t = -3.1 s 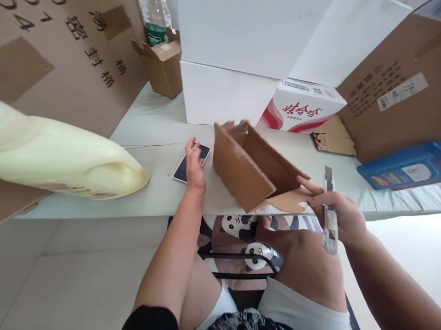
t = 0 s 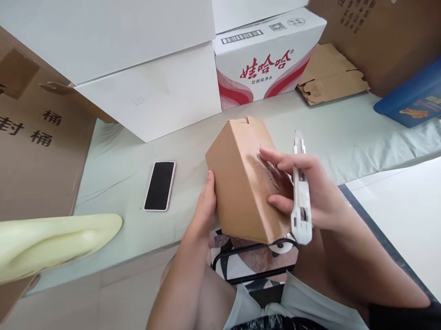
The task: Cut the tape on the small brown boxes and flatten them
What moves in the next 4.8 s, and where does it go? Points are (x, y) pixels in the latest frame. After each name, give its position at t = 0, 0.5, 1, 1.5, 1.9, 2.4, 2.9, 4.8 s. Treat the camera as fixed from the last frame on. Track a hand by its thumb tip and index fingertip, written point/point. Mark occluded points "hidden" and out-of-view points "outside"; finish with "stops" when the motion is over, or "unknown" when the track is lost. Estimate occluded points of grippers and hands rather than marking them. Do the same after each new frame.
white utility knife: (300, 191) (299, 180) (270, 194) (303, 188) (283, 200) (281, 190) (283, 177) (296, 186)
small brown cardboard box: (247, 182) (252, 179) (235, 180) (235, 192) (236, 197) (239, 197) (240, 196) (230, 184)
left hand: (211, 167)/(228, 170) (227, 182)/(213, 166) (207, 179)/(197, 163) (215, 197)/(222, 174) (219, 199)/(226, 175) (220, 198)/(226, 176) (219, 198)/(227, 176) (203, 191)/(211, 167)
right hand: (264, 205)/(273, 174) (269, 189)/(279, 164) (249, 195)/(251, 182) (301, 183)/(277, 162) (248, 183)/(245, 175) (245, 181)/(242, 177) (246, 174)/(247, 172) (267, 187)/(263, 171)

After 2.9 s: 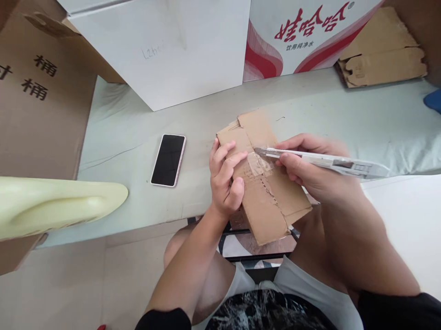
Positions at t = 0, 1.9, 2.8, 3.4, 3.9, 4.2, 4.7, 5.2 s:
white utility knife: (324, 162) (352, 173) (312, 172) (308, 164) (359, 162) (333, 177) (333, 140) (325, 153)
small brown cardboard box: (263, 179) (257, 164) (244, 151) (237, 151) (262, 160) (254, 156) (236, 139) (246, 147)
left hand: (240, 178)/(248, 156) (222, 169)/(231, 143) (224, 171)/(238, 149) (234, 187)/(215, 176) (212, 160)/(204, 159) (223, 158)/(204, 144) (191, 142)/(189, 142) (200, 143)/(186, 137)
right hand: (275, 155)/(274, 153) (313, 170)/(300, 153) (268, 175)/(286, 162) (264, 174)/(282, 147) (319, 145)/(320, 144) (299, 176)/(298, 169) (306, 140)/(315, 132) (301, 158)/(299, 133)

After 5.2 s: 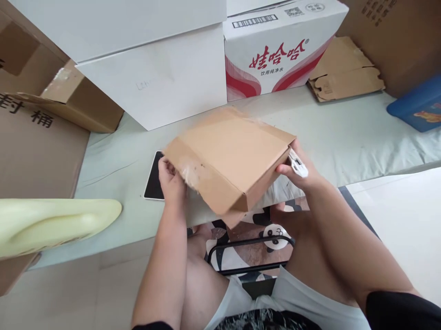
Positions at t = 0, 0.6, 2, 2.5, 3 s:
white utility knife: (296, 162) (287, 180) (308, 161) (325, 156) (311, 151)
small brown cardboard box: (229, 160) (244, 142) (254, 167) (255, 180) (229, 143)
left hand: (188, 158)/(177, 154) (221, 172)/(213, 157) (202, 175)/(190, 178) (211, 174)/(199, 161) (199, 168)/(198, 156)
right hand: (275, 168)/(275, 145) (259, 172)/(261, 153) (281, 146)/(285, 150) (292, 140)/(275, 151) (313, 137)/(279, 148)

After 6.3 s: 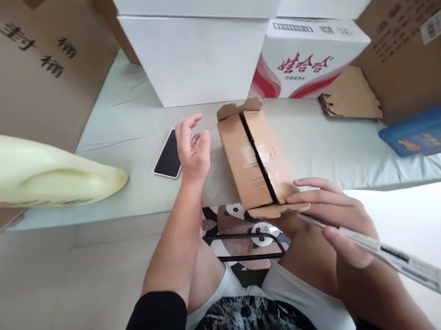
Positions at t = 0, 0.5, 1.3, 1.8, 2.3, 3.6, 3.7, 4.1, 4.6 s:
white utility knife: (372, 247) (375, 280) (381, 271) (352, 211) (366, 183) (363, 181) (375, 192) (371, 179) (389, 183)
small brown cardboard box: (256, 158) (265, 160) (274, 159) (269, 151) (266, 150) (247, 160) (247, 151) (271, 137) (275, 160)
left hand: (210, 130)/(207, 121) (269, 140)/(258, 134) (278, 137)/(264, 141) (226, 123)/(221, 109) (244, 131)/(234, 106) unknown
right hand: (319, 231)/(287, 214) (313, 267)/(311, 252) (318, 253)/(297, 236) (310, 201)/(291, 171) (391, 181)/(336, 170) (376, 170)/(335, 146) (408, 184)/(361, 146) (404, 188)/(352, 145) (431, 166)/(352, 152)

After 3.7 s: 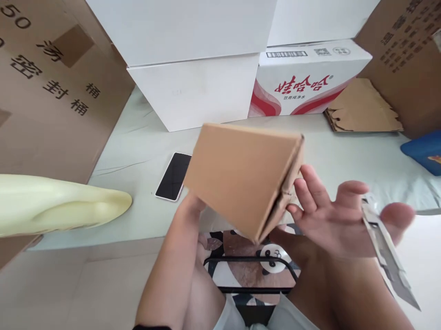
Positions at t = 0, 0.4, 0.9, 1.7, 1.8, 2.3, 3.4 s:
white utility knife: (386, 249) (378, 232) (400, 244) (346, 213) (340, 218) (381, 223) (320, 220)
small brown cardboard box: (243, 179) (270, 163) (276, 186) (265, 168) (262, 169) (279, 203) (272, 204)
right hand: (432, 242)/(361, 190) (422, 251)/(351, 186) outside/(349, 198) (345, 203)/(291, 199) (330, 213)/(281, 207) (378, 211)/(331, 199) (285, 200)/(280, 193)

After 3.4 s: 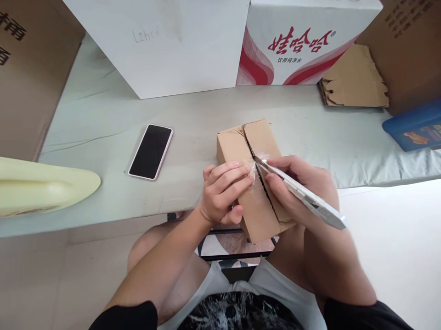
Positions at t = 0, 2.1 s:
white utility knife: (302, 192) (297, 164)
small brown cardboard box: (255, 179) (226, 133)
left hand: (243, 210)/(256, 180) (223, 178)/(216, 155)
right hand: (269, 174)/(264, 168) (275, 159)/(280, 149)

